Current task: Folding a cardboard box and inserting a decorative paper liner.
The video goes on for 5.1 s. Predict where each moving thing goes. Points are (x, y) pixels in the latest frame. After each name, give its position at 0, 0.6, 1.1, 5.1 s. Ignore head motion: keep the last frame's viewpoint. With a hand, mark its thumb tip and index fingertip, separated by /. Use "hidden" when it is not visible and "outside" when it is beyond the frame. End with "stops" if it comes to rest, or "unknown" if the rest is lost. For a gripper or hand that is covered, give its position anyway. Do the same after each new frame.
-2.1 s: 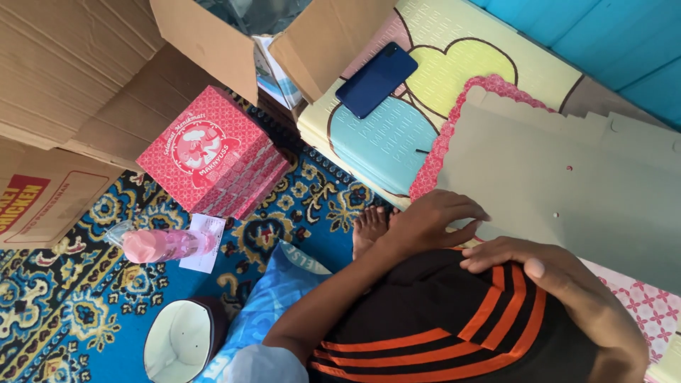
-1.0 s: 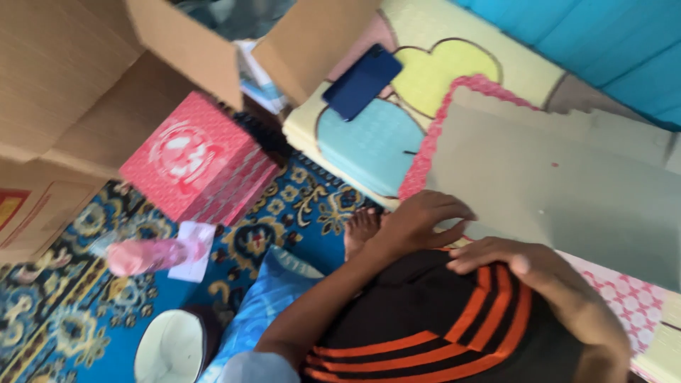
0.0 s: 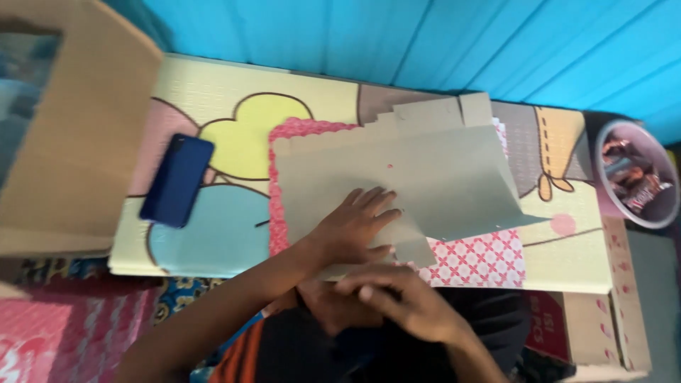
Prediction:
flat cardboard box blank, grey inside with pink print: (394, 185) (401, 179) (401, 180) (333, 196)
left hand: (387, 251)/(397, 211) (399, 258)/(407, 210) (398, 260)/(405, 209) (316, 305)/(321, 209)
right hand: (363, 293)/(344, 290) (419, 271)/(414, 251) (419, 268)/(410, 248) unknown

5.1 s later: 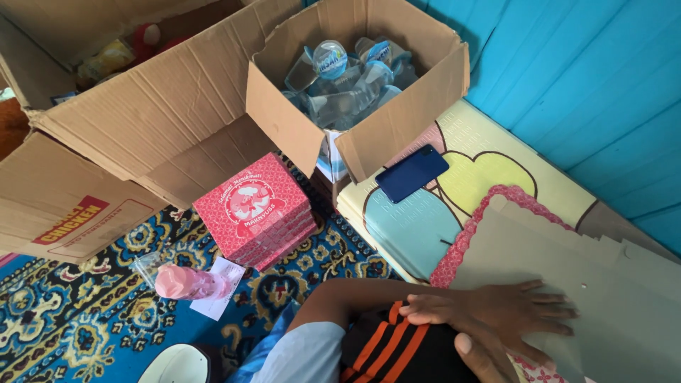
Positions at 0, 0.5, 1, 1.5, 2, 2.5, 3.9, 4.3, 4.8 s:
flat cardboard box blank, grey inside with pink print: (578, 304) (577, 305) (599, 330) (588, 350) (582, 353) stops
left hand: (492, 365)/(548, 305) (475, 359)/(505, 289) outside/(576, 362) outside/(572, 375) outside/(570, 376) outside/(572, 376) outside/(572, 376) outside/(572, 375) outside/(569, 375)

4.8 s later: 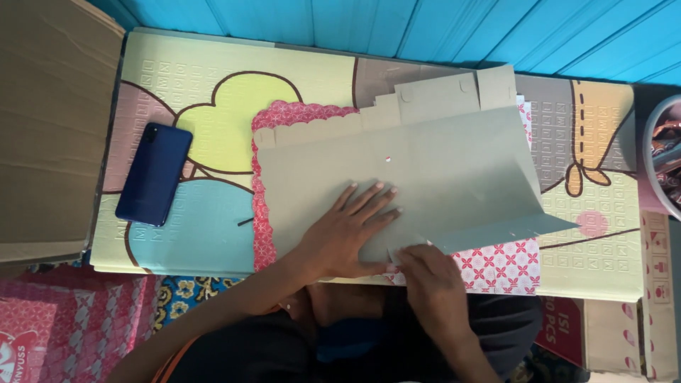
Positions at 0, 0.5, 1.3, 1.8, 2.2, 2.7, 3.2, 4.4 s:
right hand: (405, 268)/(400, 252) (400, 266)/(392, 250) (426, 272)/(415, 249) (418, 273)/(410, 251) (405, 272)/(395, 251) (401, 270)/(390, 250) (420, 271)/(408, 249) (408, 283)/(430, 259)

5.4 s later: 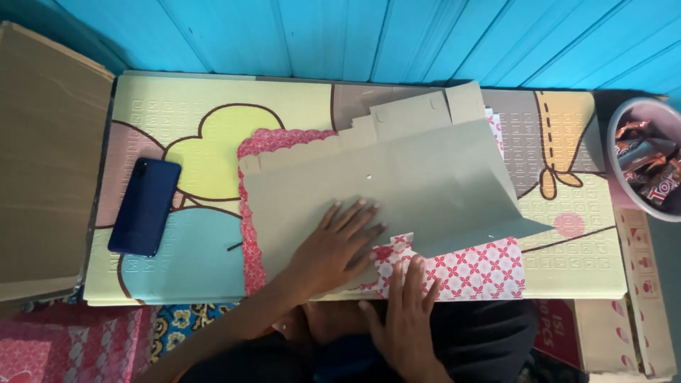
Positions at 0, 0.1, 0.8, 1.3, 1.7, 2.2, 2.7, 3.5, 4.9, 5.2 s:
left hand: (370, 257)/(382, 223) (371, 257)/(381, 222) (367, 254)/(377, 227) (367, 255)/(376, 227) (366, 255)/(376, 227) (365, 256)/(376, 227) (366, 256)/(376, 227) (366, 254)/(376, 225) (375, 273)/(380, 224) (375, 271)/(380, 227)
right hand: (362, 305)/(397, 266) (361, 310)/(396, 268) (374, 292)/(400, 257) (366, 292)/(387, 257) (359, 296)/(373, 261) (361, 295)/(371, 258) (368, 293)/(377, 257) (378, 289)/(389, 256) (366, 307)/(389, 276) (360, 319)/(389, 284)

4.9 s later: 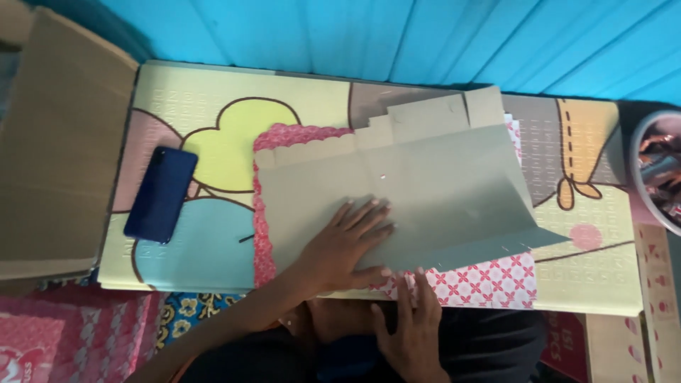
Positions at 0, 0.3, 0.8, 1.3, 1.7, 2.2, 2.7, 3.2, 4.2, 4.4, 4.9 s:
flat cardboard box blank, grey inside with pink print: (389, 197) (390, 198) (390, 201) (388, 201) (396, 211) (402, 217) (443, 267) (451, 267) (374, 231) (365, 230) (364, 234)
left hand: (386, 274)/(393, 224) (386, 271)/(392, 227) (375, 253)/(391, 225) (378, 260)/(389, 229) (388, 267)/(404, 241) (362, 262)/(397, 243) (330, 313)/(391, 295) (307, 319)/(362, 304) (360, 324)/(367, 308) (364, 320)/(365, 295) (369, 238)/(373, 205)
right hand: (375, 308)/(400, 277) (368, 320)/(399, 285) (356, 305)/(394, 261) (374, 320)/(408, 282) (373, 305)/(409, 265) (370, 322)/(410, 283) (479, 341)/(489, 321) (522, 318)/(528, 306) (401, 168)/(401, 164) (384, 171)/(383, 159) (392, 173)/(390, 145)

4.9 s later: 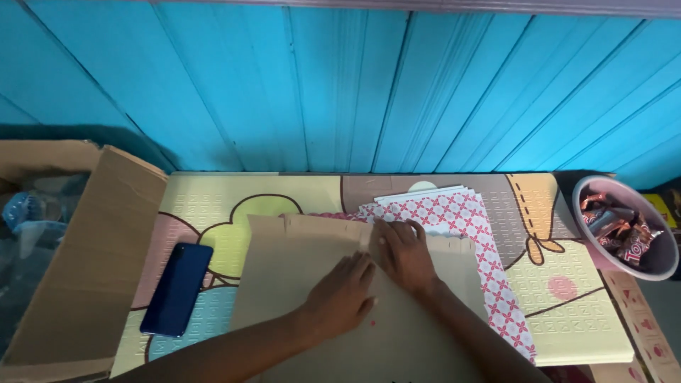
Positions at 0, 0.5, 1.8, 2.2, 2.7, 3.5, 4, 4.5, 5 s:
left hand: (372, 301)/(371, 271) (382, 286)/(375, 264) (386, 290)/(377, 259) (386, 295)/(383, 259) (387, 296)/(384, 262) (377, 287)/(376, 272) (365, 281)/(369, 265) stops
right hand: (383, 243)/(377, 221) (382, 246)/(378, 236) (386, 247)/(382, 237) (385, 252)/(380, 240) (387, 252)/(380, 243) (389, 253)/(381, 246) (380, 262)/(371, 248) (373, 265)/(361, 245) (373, 262)/(361, 248)

